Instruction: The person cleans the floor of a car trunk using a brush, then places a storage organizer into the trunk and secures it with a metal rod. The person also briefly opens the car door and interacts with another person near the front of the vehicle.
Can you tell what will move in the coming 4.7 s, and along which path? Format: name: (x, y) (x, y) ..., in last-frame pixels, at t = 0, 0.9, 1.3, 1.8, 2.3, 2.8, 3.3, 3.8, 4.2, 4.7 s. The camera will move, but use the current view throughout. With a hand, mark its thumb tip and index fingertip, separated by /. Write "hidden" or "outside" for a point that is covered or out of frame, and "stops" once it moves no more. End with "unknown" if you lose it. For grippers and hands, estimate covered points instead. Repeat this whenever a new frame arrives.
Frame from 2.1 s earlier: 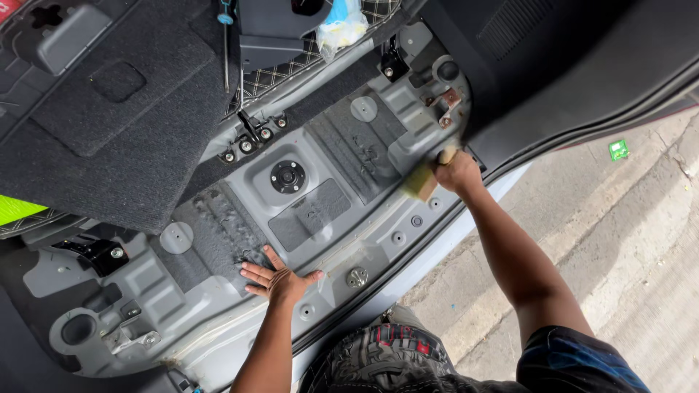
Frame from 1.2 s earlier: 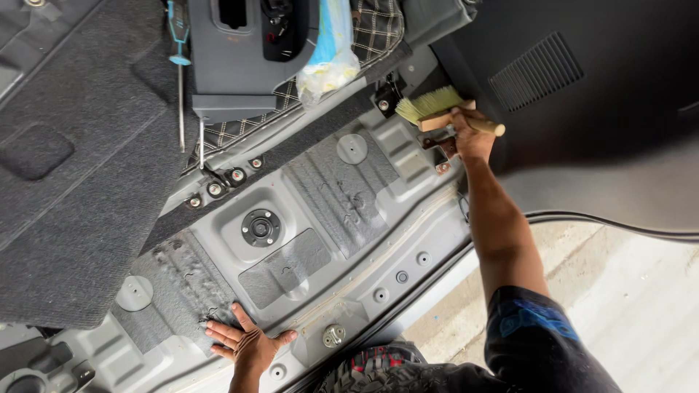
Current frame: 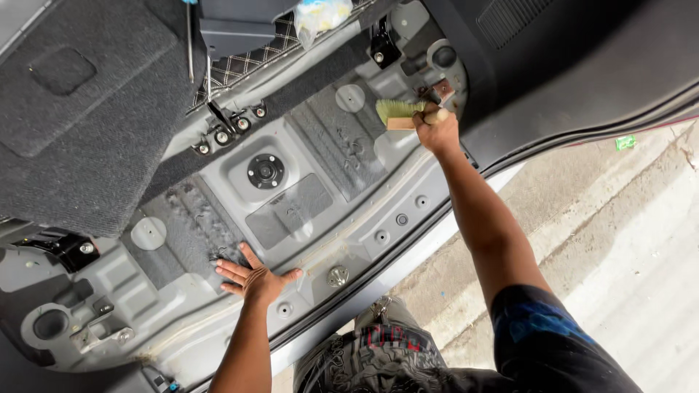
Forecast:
wooden brush with yellow bristles: (411, 118) (388, 203) (314, 296) (293, 385) outside outside outside outside (300, 358) outside
left hand: (302, 270)/(238, 245) (299, 302)/(230, 277) (283, 348)/(231, 302) outside/(205, 353) outside/(184, 372) outside/(171, 377) outside outside/(204, 392) outside outside
right hand: (415, 105)/(426, 108) (377, 198)/(387, 191) (304, 289)/(321, 276) (290, 382)/(298, 379) outside outside outside outside (290, 346)/(313, 348) outside

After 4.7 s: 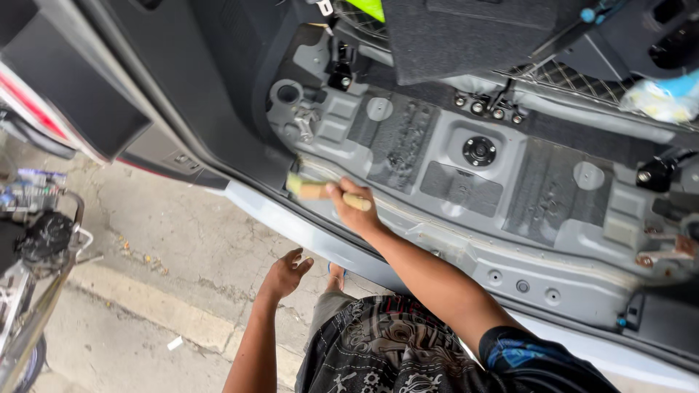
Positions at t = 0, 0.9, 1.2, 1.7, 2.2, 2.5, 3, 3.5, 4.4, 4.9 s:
wooden brush with yellow bristles: (321, 191) (270, 210) (271, 220) (439, 94) hidden hidden hidden hidden hidden hidden
dark gray storage organizer tray with tools: hidden hidden hidden hidden hidden hidden (302, 274) (302, 274) (390, 202) (364, 211)
left hand: (313, 260)/(300, 248) (267, 231)/(258, 198) (253, 218)/(256, 203) (291, 207)/(292, 204) (333, 265)/(337, 260) (351, 292)/(343, 287) (372, 276)/(366, 264) (354, 372)/(349, 366) (399, 360)/(396, 359) (390, 349)/(387, 348)
right hand: (329, 186)/(339, 198) (261, 213)/(279, 213) (277, 226)/(285, 224) (428, 135)/(460, 113) (317, 275)/(316, 259) (370, 280)/(367, 270) (418, 325)/(416, 316) (411, 339)/(414, 330) (420, 219)/(422, 203) (405, 227)/(411, 215)

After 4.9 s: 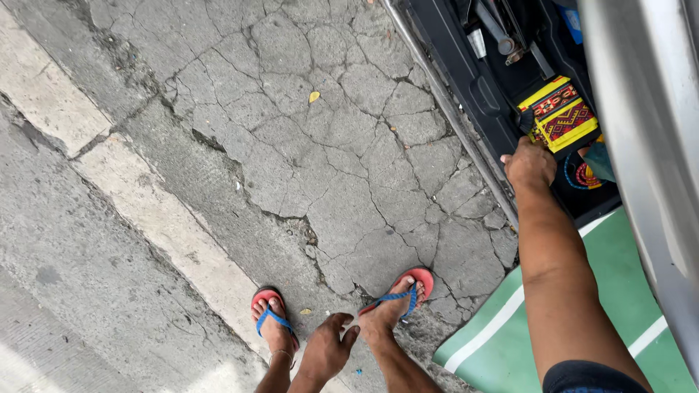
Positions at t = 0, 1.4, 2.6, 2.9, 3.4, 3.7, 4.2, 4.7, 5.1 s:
dark gray storage organizer tray with tools: (513, 66) (386, 176) hidden hidden hidden hidden hidden hidden hidden
left hand: (357, 325)/(350, 314) (374, 192)/(333, 178) outside outside outside unknown
right hand: (502, 154)/(528, 140) (497, 164)/(530, 162) outside outside unknown

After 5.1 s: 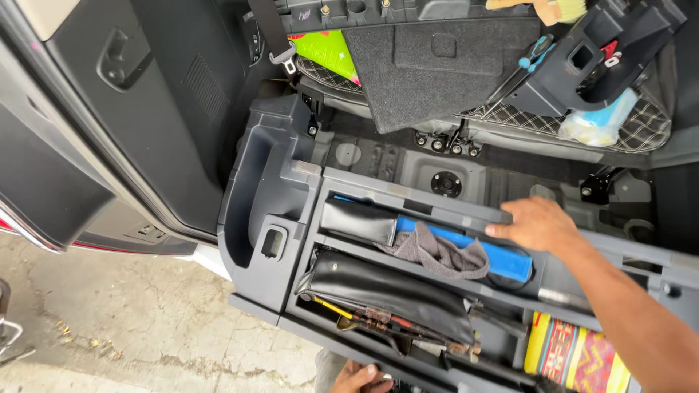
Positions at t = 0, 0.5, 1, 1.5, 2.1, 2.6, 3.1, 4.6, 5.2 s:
dark gray storage organizer tray with tools: (453, 284) (455, 215) (453, 200) (449, 207) (439, 205) (427, 212) (389, 213) (392, 209) (409, 202)
left hand: (372, 365)/(374, 341) (380, 290)/(378, 296) (399, 278)/(397, 273) (401, 285)/(390, 276) (365, 262)/(361, 271) (351, 281)/(350, 291) (348, 287)/(353, 296) (334, 248)/(329, 274) (328, 238)/(323, 255)
right hand: (488, 232)/(505, 209) (466, 163)/(477, 142) (462, 150)/(471, 135) (472, 159)/(480, 147) (456, 157)/(464, 149) (446, 160)/(456, 146) (436, 169)/(445, 154) (497, 303)/(480, 311) (476, 297)/(472, 304)

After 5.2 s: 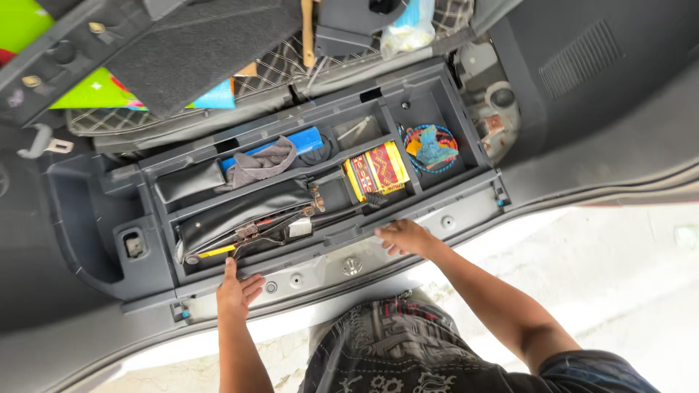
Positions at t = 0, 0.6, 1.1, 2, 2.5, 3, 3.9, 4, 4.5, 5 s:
dark gray storage organizer tray with tools: (282, 183) (290, 174) (276, 181) (282, 174) (279, 176) (269, 182) (294, 176) (295, 176) (301, 176) (291, 181)
left hand: (228, 261)/(241, 273) (183, 250)/(173, 260) (173, 223)/(120, 208) (164, 176)/(171, 192) (163, 175)/(169, 190) (162, 188)/(150, 198) (215, 236)/(187, 245) (219, 233)/(192, 242) (236, 234)/(199, 234) (325, 245)/(301, 225)
right hand: (378, 232)/(384, 236) (406, 198)/(410, 188) (306, 263)/(300, 238) (279, 266)/(283, 251) (276, 267)/(274, 252) (288, 268)/(284, 249) (458, 172)/(459, 166) (450, 164)/(451, 158) (447, 175)/(447, 173) (434, 181)/(439, 170)

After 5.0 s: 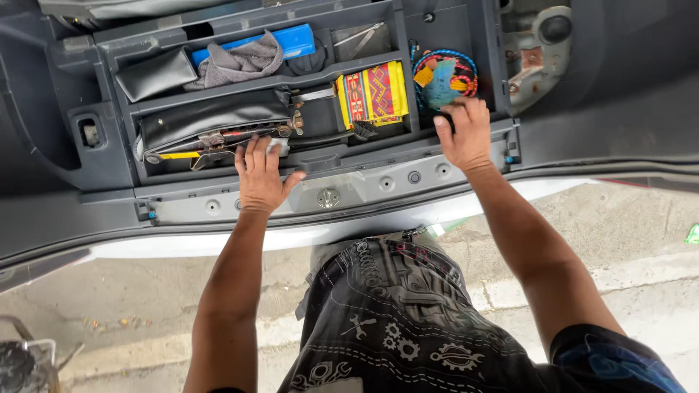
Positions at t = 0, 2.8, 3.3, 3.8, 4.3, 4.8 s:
dark gray storage organizer tray with tools: (268, 93) hidden hidden (332, 144) (263, 78) (262, 87)

